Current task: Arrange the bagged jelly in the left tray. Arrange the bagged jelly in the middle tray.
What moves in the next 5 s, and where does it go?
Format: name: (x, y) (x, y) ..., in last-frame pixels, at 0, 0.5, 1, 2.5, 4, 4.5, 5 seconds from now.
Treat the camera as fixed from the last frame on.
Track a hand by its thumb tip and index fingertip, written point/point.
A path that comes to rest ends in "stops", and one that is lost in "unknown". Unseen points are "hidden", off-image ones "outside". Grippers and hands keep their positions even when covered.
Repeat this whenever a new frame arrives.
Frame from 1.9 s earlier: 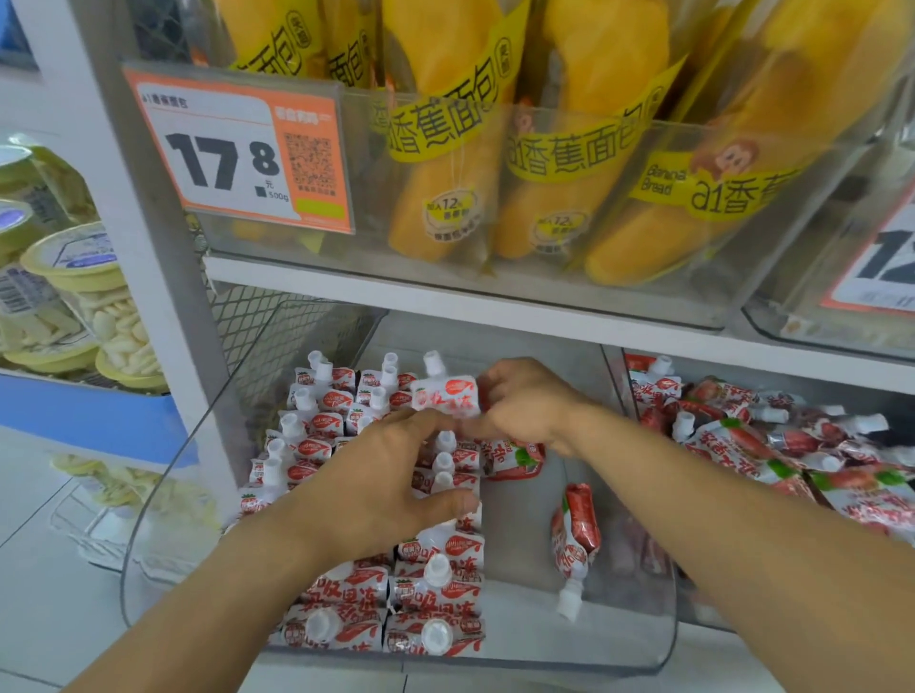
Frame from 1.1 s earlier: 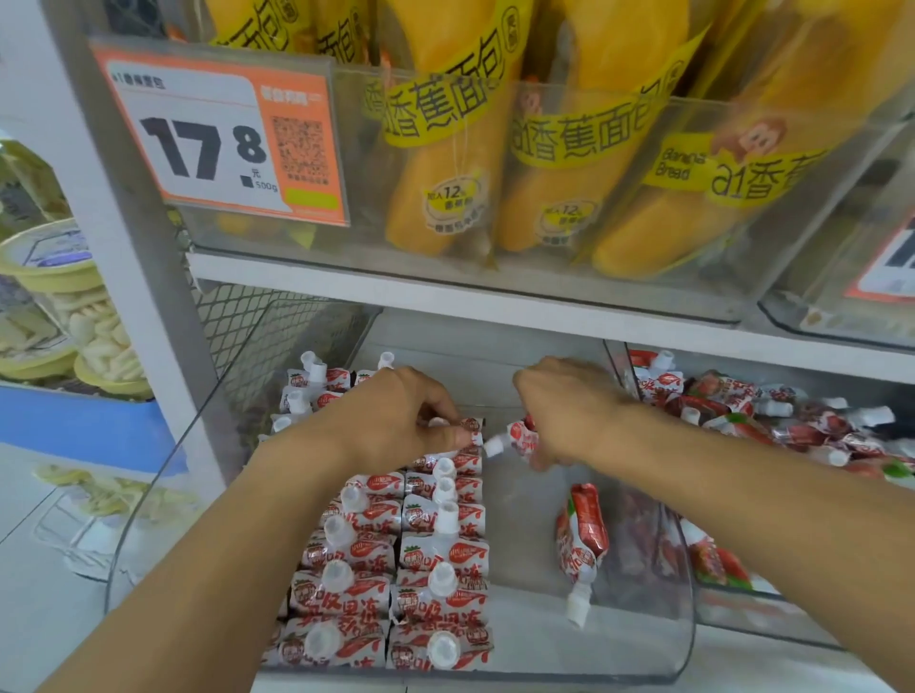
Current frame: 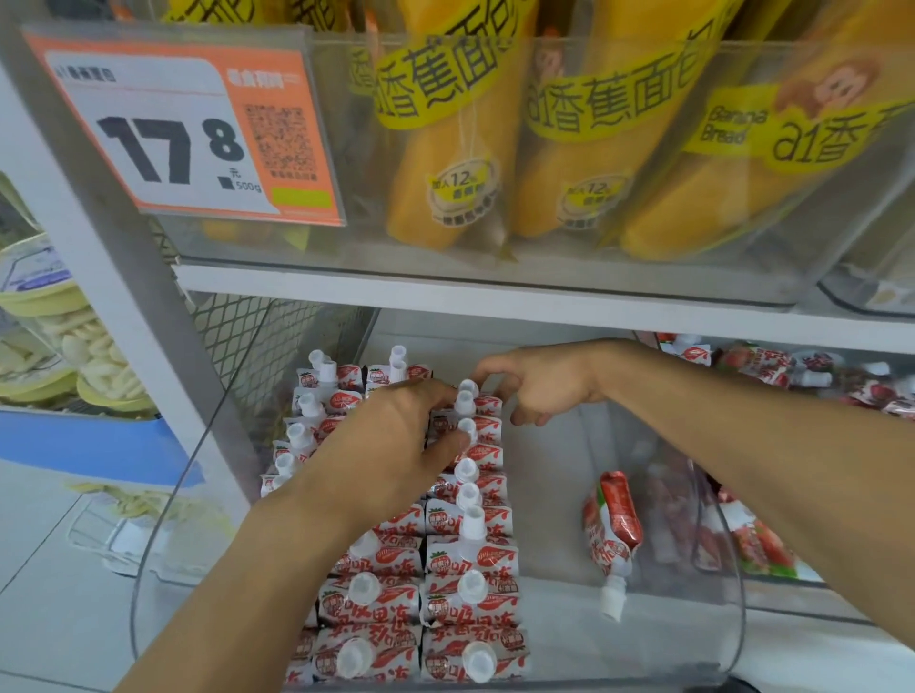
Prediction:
red and white jelly pouch: (479, 406) (480, 406) (481, 404) (487, 370) stops
red and white jelly pouch: (612, 529) (612, 529) (567, 446) (483, 346) stops
clear plastic tray: (460, 496) (460, 496) (460, 496) (460, 496) (464, 441) (455, 447) (447, 452)
left hand: (475, 425)/(468, 388) (499, 424)/(492, 388) (498, 422)/(489, 383) (428, 507)/(411, 401) (557, 563)/(555, 577) (577, 603)/(552, 596) (856, 582)/(831, 572)
right hand: (524, 418)/(468, 388) (552, 453)/(533, 430) (606, 428)/(572, 424) (494, 383)/(506, 382) (601, 586)/(619, 590) (601, 596)/(613, 602) (878, 556)/(891, 561)

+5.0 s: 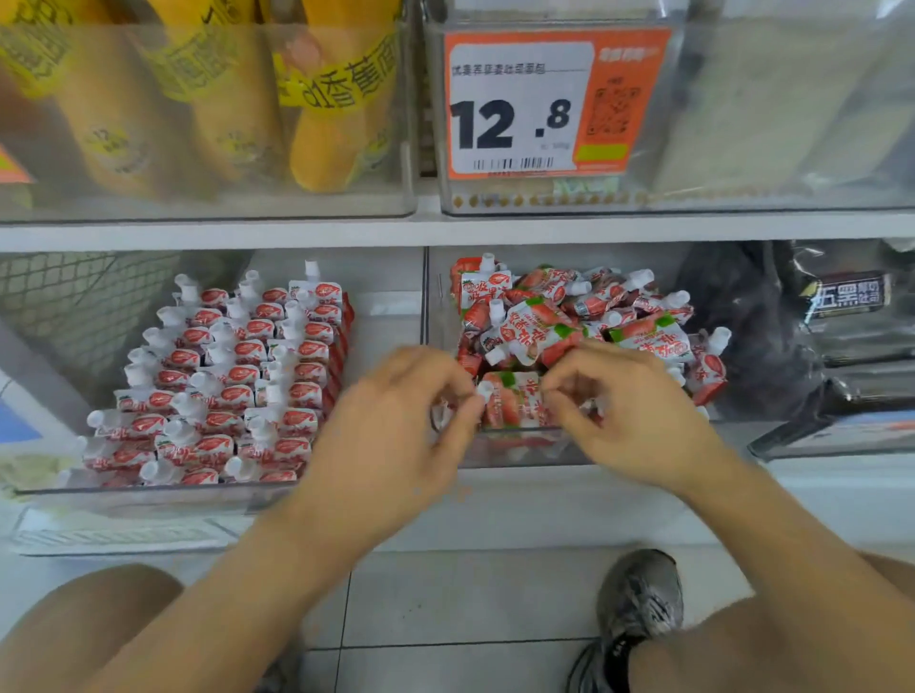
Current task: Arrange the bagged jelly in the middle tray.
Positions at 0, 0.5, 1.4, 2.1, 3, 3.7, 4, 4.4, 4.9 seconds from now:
clear plastic tray: (586, 354) (587, 358) (613, 382) (613, 374) stops
red and white jelly pouch: (536, 330) (536, 330) (536, 330) (592, 392) (548, 425) hidden hidden hidden hidden
red and white jelly pouch: hidden hidden hidden hidden (480, 462) (484, 460) (460, 393) (358, 384) (371, 388)
red and white jelly pouch: hidden hidden hidden hidden hidden (476, 417) (465, 431) (454, 445) (484, 396)
left hand: (480, 406)/(465, 403) (512, 457)/(523, 443) (555, 497)/(538, 503) (490, 454)/(560, 396) (510, 438)/(480, 416) (474, 432)/(454, 378) (504, 416)/(479, 341) (356, 372)/(369, 349) (369, 377)/(383, 348)
right hand: (543, 398)/(548, 400) (615, 448)/(614, 443) (639, 490)/(623, 469) (585, 441)/(571, 365) (545, 456)/(546, 400) (486, 448)/(487, 429) (474, 366)/(486, 352) (470, 482)/(432, 431) (470, 418)/(505, 391)

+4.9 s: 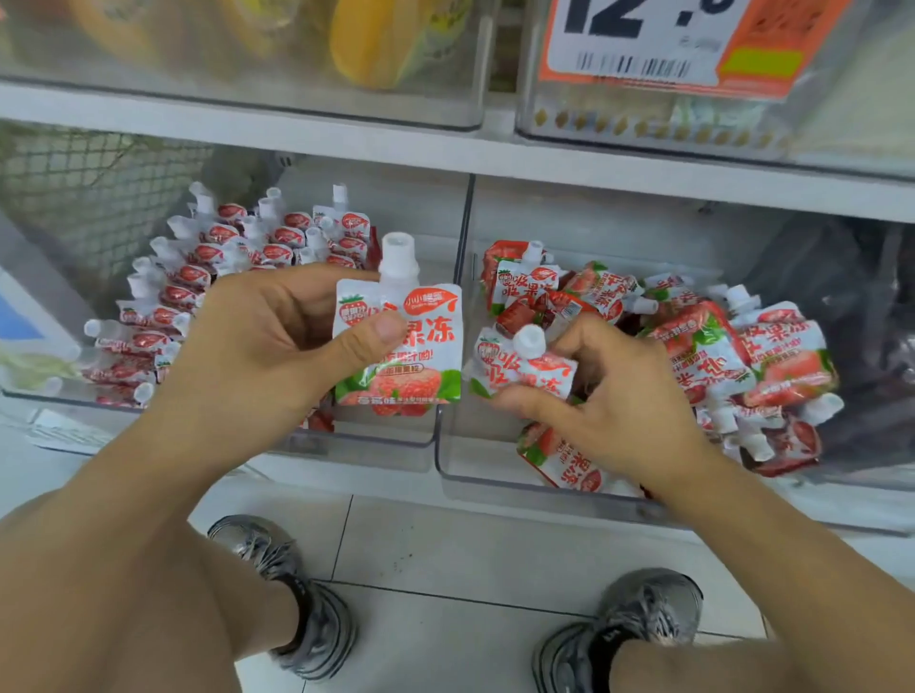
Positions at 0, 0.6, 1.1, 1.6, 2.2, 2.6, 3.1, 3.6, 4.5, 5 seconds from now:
red and white jelly pouch: (399, 343) (424, 358) (538, 335) (526, 435) (487, 412) (494, 435) stops
red and white jelly pouch: (523, 369) (482, 462) (501, 460) (501, 460) (485, 449) (494, 463) stops
red and white jelly pouch: hidden hidden hidden hidden hidden hidden hidden hidden (505, 391) (489, 401)
left hand: (397, 328)/(417, 296) (427, 342)/(443, 314) (559, 327)/(561, 283) (523, 421)/(553, 408) (463, 444)/(448, 337) (463, 444)/(453, 338) (500, 464)/(503, 406) (593, 498)/(546, 442) (539, 537)/(515, 461) (491, 482)/(446, 392)
right hand: (504, 392)/(545, 366) (496, 464)/(505, 460) (569, 483)/(552, 402) (574, 455)/(563, 398) (480, 461)/(476, 382) (480, 461)/(456, 445) (578, 373)/(559, 348) (560, 426)/(585, 358) (507, 400)/(478, 352) (510, 406)/(494, 396)

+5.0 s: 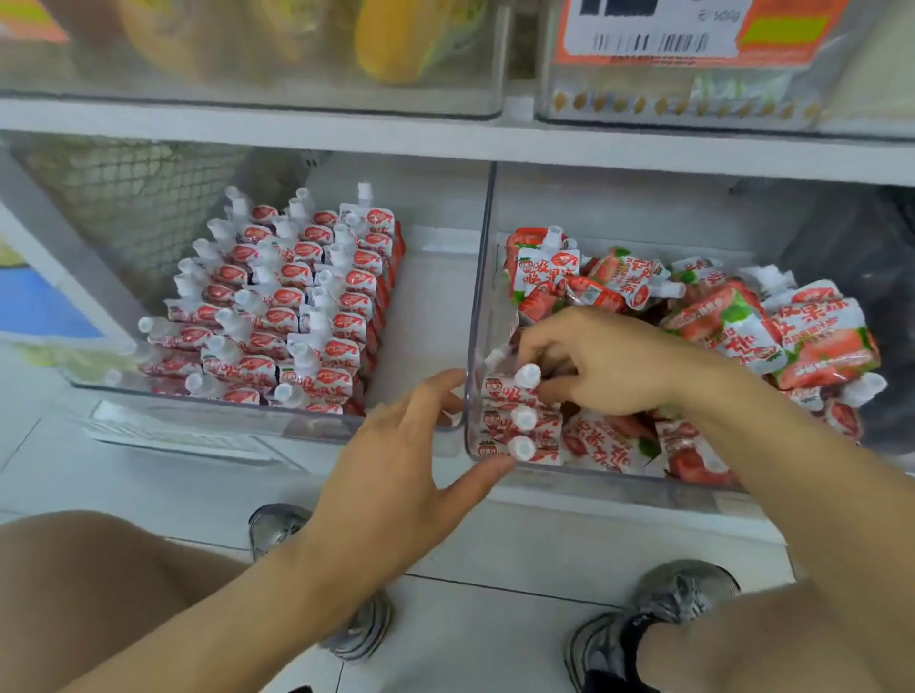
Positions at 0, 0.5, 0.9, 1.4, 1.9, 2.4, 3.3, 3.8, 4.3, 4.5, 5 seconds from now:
red and white jelly pouch: (538, 307) (538, 307) (538, 307) (531, 317) (526, 321) (517, 363) (525, 360) stops
red and white jelly pouch: hidden hidden hidden (638, 421) (638, 421) (638, 421) (631, 414) (537, 317) (522, 339) stops
red and white jelly pouch: hidden hidden hidden hidden hidden (588, 300) (588, 300) hidden hidden hidden (569, 292)
bunch of red jelly pouches: hidden (582, 358) (604, 321) hidden hidden hidden hidden hidden hidden hidden hidden
left hand: (518, 462)/(473, 377) (514, 460)/(474, 377) (495, 460)/(475, 376) (505, 380)/(477, 318) (494, 396)/(484, 338) (497, 394)/(482, 340) (498, 405)/(486, 344) (499, 405)/(492, 349) (500, 406)/(489, 345) (504, 407)/(495, 348) (501, 414)/(491, 341)
right hand: (536, 392)/(519, 382) (600, 399)/(553, 333) (614, 352)/(603, 287) (563, 329)/(510, 278) (520, 323)/(527, 294) (540, 364)/(480, 350) (625, 450)/(645, 403) (538, 325)/(536, 313) (531, 342)/(511, 338) (554, 328)/(516, 307) (566, 304)/(560, 263)

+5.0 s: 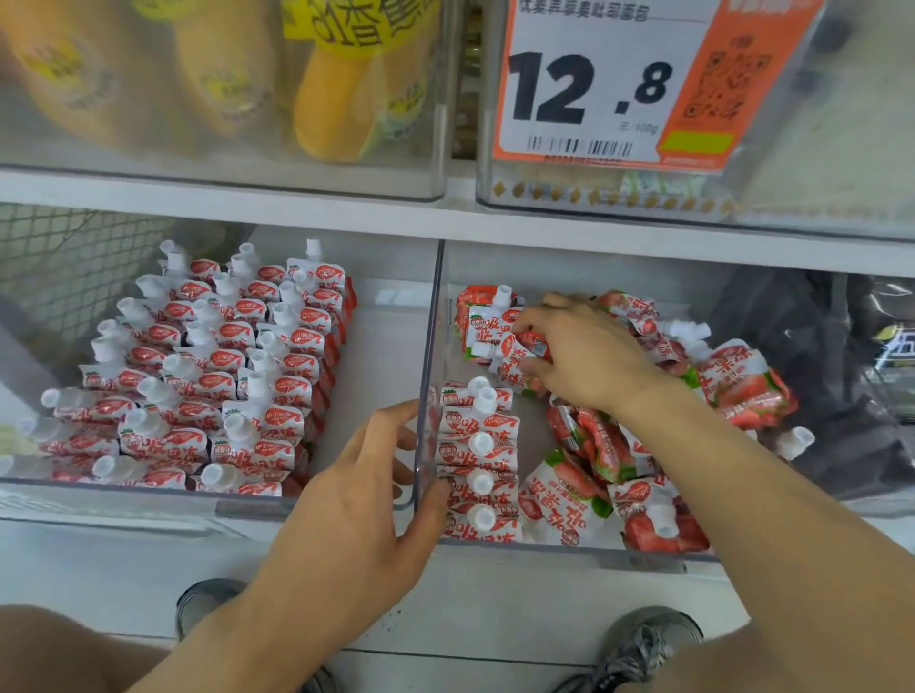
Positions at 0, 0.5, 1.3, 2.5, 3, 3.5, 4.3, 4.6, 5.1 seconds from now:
red and white jelly pouch: (520, 353) (481, 370) stops
red and white jelly pouch: (490, 327) (490, 327) (491, 333) (479, 350) stops
red and white jelly pouch: (479, 297) (479, 297) (479, 297) (479, 297) (478, 307) (476, 321) (480, 330) stops
red and white jelly pouch: (563, 499) (563, 499) (563, 499) (563, 499) (563, 499) (563, 499) (563, 499) (563, 499) (581, 514)
right hand: (519, 361)/(512, 320) (494, 379)/(472, 354) (502, 328)/(499, 307) (540, 356)/(506, 322) (519, 339)/(498, 311) (477, 313)/(469, 314) (530, 319)/(516, 301) (567, 480)/(553, 441) (574, 520)/(546, 483)

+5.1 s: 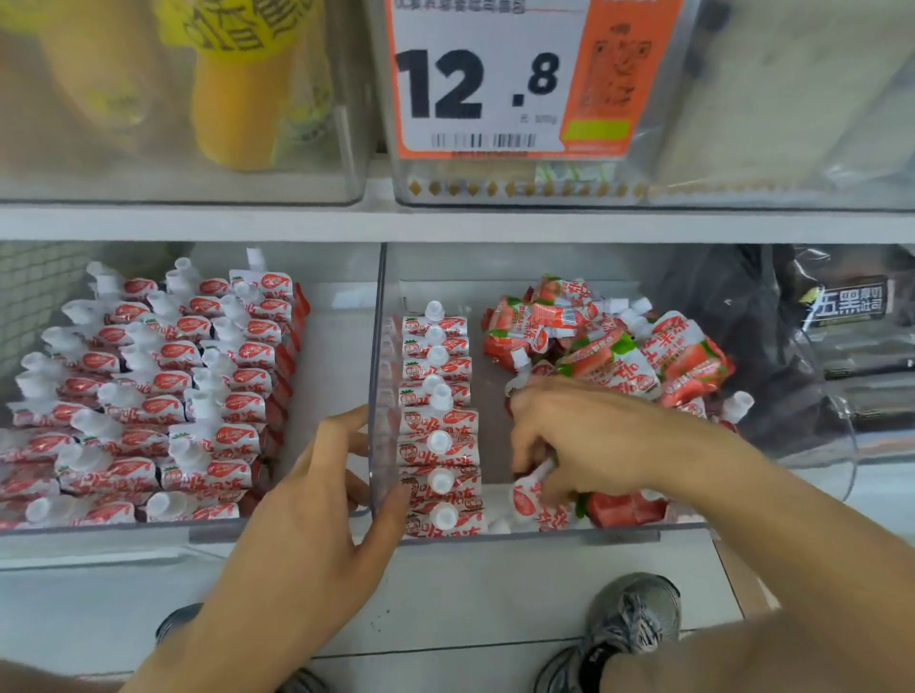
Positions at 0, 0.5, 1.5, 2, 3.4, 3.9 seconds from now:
red and white jelly pouch: (543, 497) (508, 291) (426, 306) (435, 306) stops
red and white jelly pouch: (623, 507) (623, 507) (623, 507) (623, 507) (586, 507) (527, 515)
red and white jelly pouch: (612, 363) (612, 363) (612, 363) (612, 363) (732, 405) (558, 459)
left hand: (410, 501)/(390, 425) (419, 499)/(396, 433) (422, 493)/(388, 417) (420, 464)/(390, 388) (570, 500)/(594, 480) (510, 539)/(501, 512)
right hand: (537, 504)/(508, 472) (513, 307)/(536, 293) (442, 306)/(439, 293) (538, 326)/(535, 317) (732, 371)/(704, 365) (549, 447)/(531, 434)

